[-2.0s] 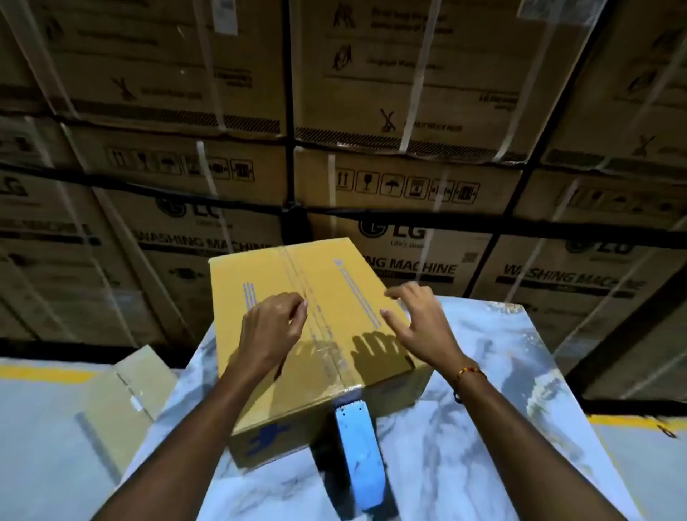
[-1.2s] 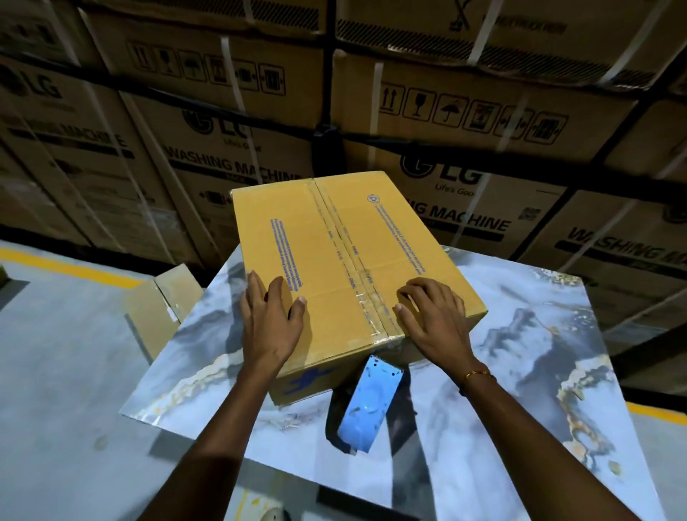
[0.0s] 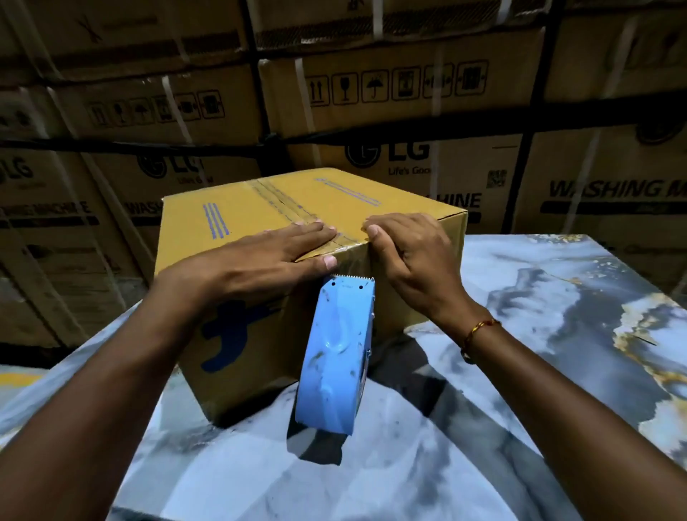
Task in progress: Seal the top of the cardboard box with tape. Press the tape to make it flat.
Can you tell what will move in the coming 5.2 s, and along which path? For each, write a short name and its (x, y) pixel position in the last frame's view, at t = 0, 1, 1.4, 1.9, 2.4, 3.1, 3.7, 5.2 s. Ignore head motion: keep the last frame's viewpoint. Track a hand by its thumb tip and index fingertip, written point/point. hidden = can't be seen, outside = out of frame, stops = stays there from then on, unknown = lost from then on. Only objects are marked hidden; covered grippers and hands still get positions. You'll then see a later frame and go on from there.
brown cardboard box with blue logo: (306, 274) (267, 285) (265, 279) (268, 283) (268, 284) (268, 285) (265, 288) (238, 291)
blue tape dispenser with clear tape roll: (335, 357) (337, 347) (331, 348) (344, 374) (355, 370) (359, 387) (407, 369) (402, 393)
left hand: (337, 261)/(341, 227) (279, 264)/(274, 228) (309, 260)/(282, 229) (308, 258)/(285, 224) (308, 283)/(289, 224) (306, 286)/(292, 225) (303, 292)/(290, 225) (250, 313)/(244, 235)
right hand: (377, 224)/(367, 228) (315, 338)/(343, 265) (314, 343)/(330, 279) (325, 363)/(340, 288) (327, 355)/(328, 297) (313, 348)/(316, 338) (409, 402)/(393, 346) (280, 278)/(302, 241)

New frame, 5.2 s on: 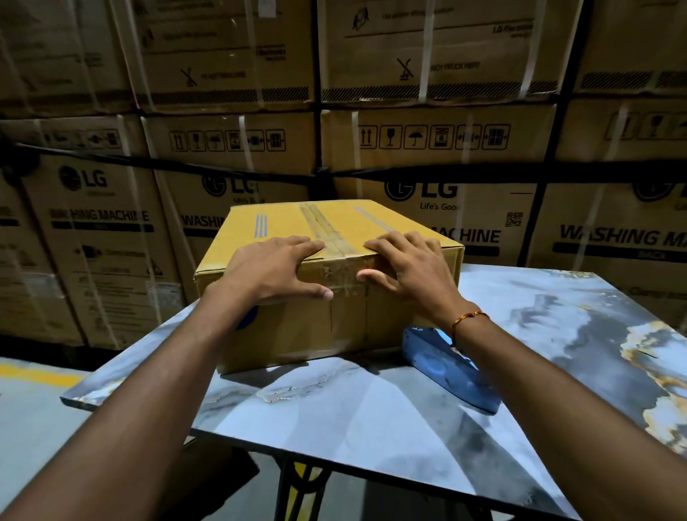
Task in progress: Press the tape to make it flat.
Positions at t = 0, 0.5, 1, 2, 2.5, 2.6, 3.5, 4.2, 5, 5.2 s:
left hand: (338, 294)/(326, 239) (365, 257)/(321, 251) (355, 290)/(320, 248) (344, 299)/(323, 241) (365, 266)/(358, 249) (362, 254)/(352, 253) (349, 302)/(328, 235) (347, 287)/(303, 259) (328, 263)/(308, 262) (326, 273)/(323, 256)
right hand: (360, 271)/(370, 248) (387, 265)/(369, 245) (364, 266)/(370, 247) (362, 296)/(369, 245) (370, 291)/(369, 242) (365, 291)/(370, 242) (358, 277)/(371, 248) (364, 283)/(370, 243) (365, 254)/(368, 249) (372, 252)/(368, 249)

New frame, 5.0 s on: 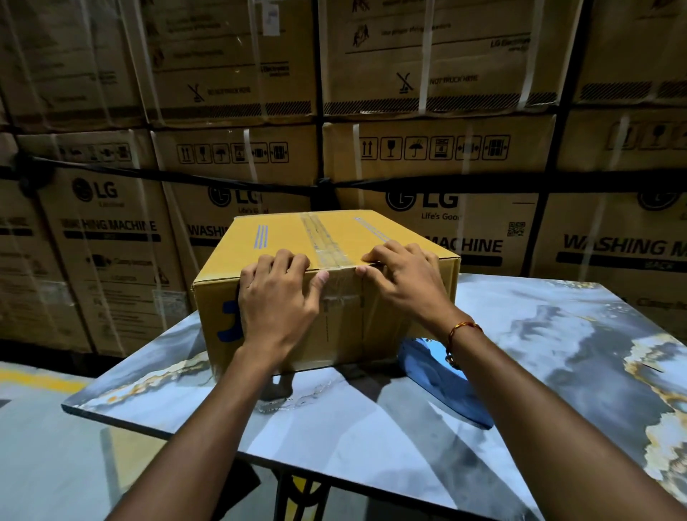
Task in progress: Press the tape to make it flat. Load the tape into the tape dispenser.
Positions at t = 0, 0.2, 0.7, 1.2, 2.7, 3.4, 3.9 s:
brown cardboard box with blue logo: (324, 286) (323, 285) (324, 287) (322, 287) (317, 299) stops
blue tape dispenser with clear tape roll: (447, 380) (447, 380) (447, 380) (447, 380) (452, 376) (464, 389) (478, 389)
left hand: (323, 274)/(304, 272) (322, 284)/(319, 266) (349, 247)/(349, 249) (353, 244)/(339, 246) (381, 368)/(377, 380) (399, 375)/(404, 388) (458, 400)/(455, 398)
right hand: (360, 264)/(364, 260) (367, 263)/(364, 260) (368, 264)/(365, 258) (360, 281)/(364, 254) (442, 377)/(440, 346) (505, 399)/(476, 368) (507, 383)/(480, 355)

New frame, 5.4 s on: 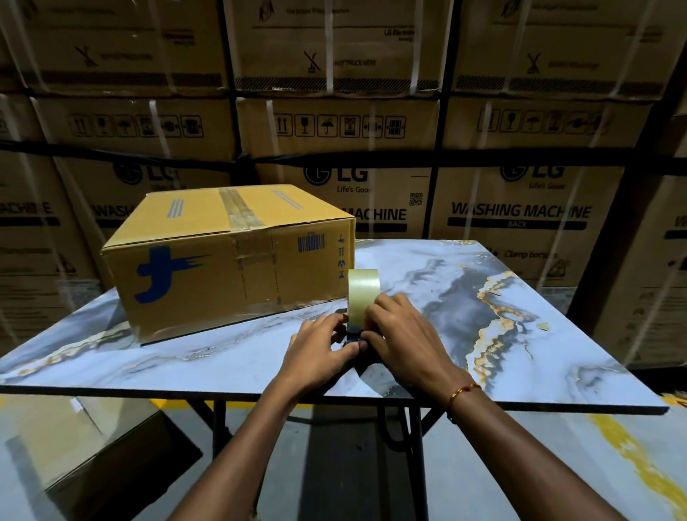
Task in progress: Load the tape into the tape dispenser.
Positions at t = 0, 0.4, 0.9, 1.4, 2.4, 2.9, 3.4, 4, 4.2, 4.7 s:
left hand: (364, 340)/(355, 321) (367, 340)/(353, 318) (378, 338)/(358, 318) (379, 300)/(345, 257) (373, 267)/(365, 272) (372, 282)/(346, 266) (384, 355)/(379, 355) (376, 349)/(373, 354) (373, 344)/(370, 350) (355, 331)/(359, 339)
right hand: (362, 329)/(371, 324) (363, 333)/(364, 322) (372, 336)/(380, 333) (380, 334)/(378, 331) (396, 366)/(400, 370) (392, 366)/(398, 365) (390, 357)/(390, 363) (424, 351)/(423, 348) (407, 348)/(409, 342) (400, 341)/(405, 346)

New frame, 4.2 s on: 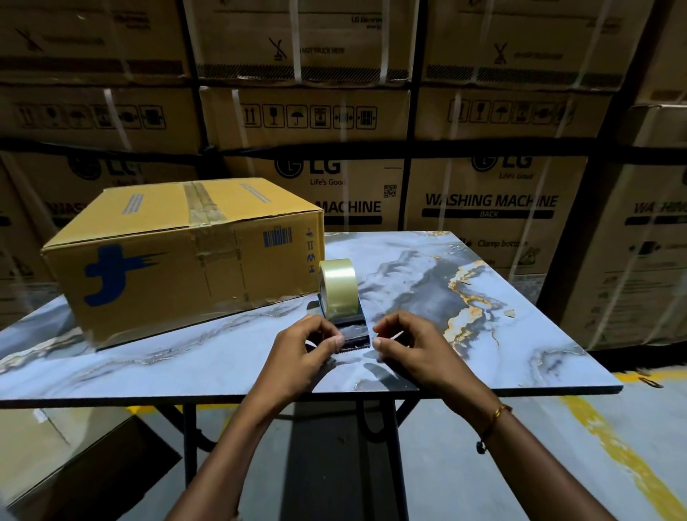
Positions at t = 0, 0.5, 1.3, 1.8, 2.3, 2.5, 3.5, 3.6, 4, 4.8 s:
left hand: (340, 338)/(337, 345) (321, 326)/(326, 333) (345, 330)/(342, 344) (340, 332)/(336, 346) (338, 338)/(336, 345) (338, 338)/(337, 345) (335, 339)/(331, 347) (336, 339)/(330, 346) (333, 334)/(335, 347) (352, 352)/(349, 332)
right hand: (374, 340)/(376, 334) (368, 333)/(373, 339) (365, 333)/(371, 340) (382, 324)/(380, 317) (366, 331)/(367, 325) (363, 327)/(368, 317) (364, 341)/(358, 334) (364, 341)/(360, 334) (363, 341)/(365, 340) (364, 342)/(365, 340)

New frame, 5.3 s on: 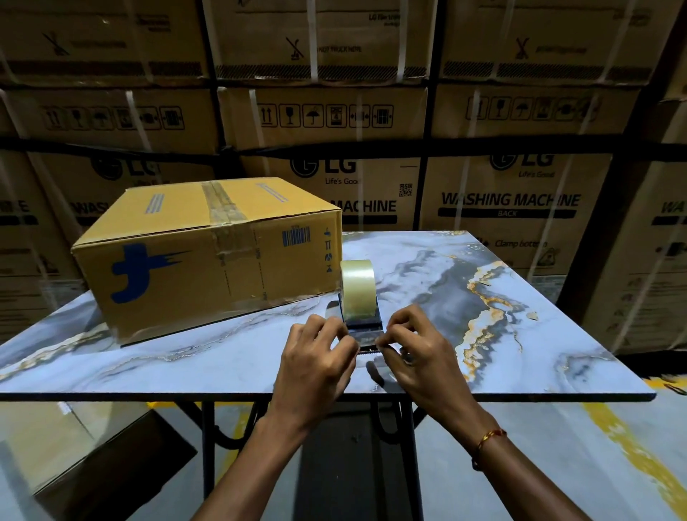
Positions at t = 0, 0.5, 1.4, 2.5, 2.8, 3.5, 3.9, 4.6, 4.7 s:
left hand: (349, 346)/(343, 348) (351, 352)/(344, 355) (364, 346)/(354, 339) (351, 344)/(346, 347) (350, 350)/(346, 352) (344, 363)/(356, 336) (351, 350)/(344, 351) (352, 303)/(346, 316) (356, 308)/(346, 313)
right hand: (382, 344)/(386, 345) (376, 345)/(383, 349) (380, 344)/(379, 343) (375, 342)/(388, 345) (379, 344)/(384, 344) (379, 350)/(386, 349) (378, 347)/(386, 348) (386, 317)/(379, 313) (379, 309)/(371, 309)

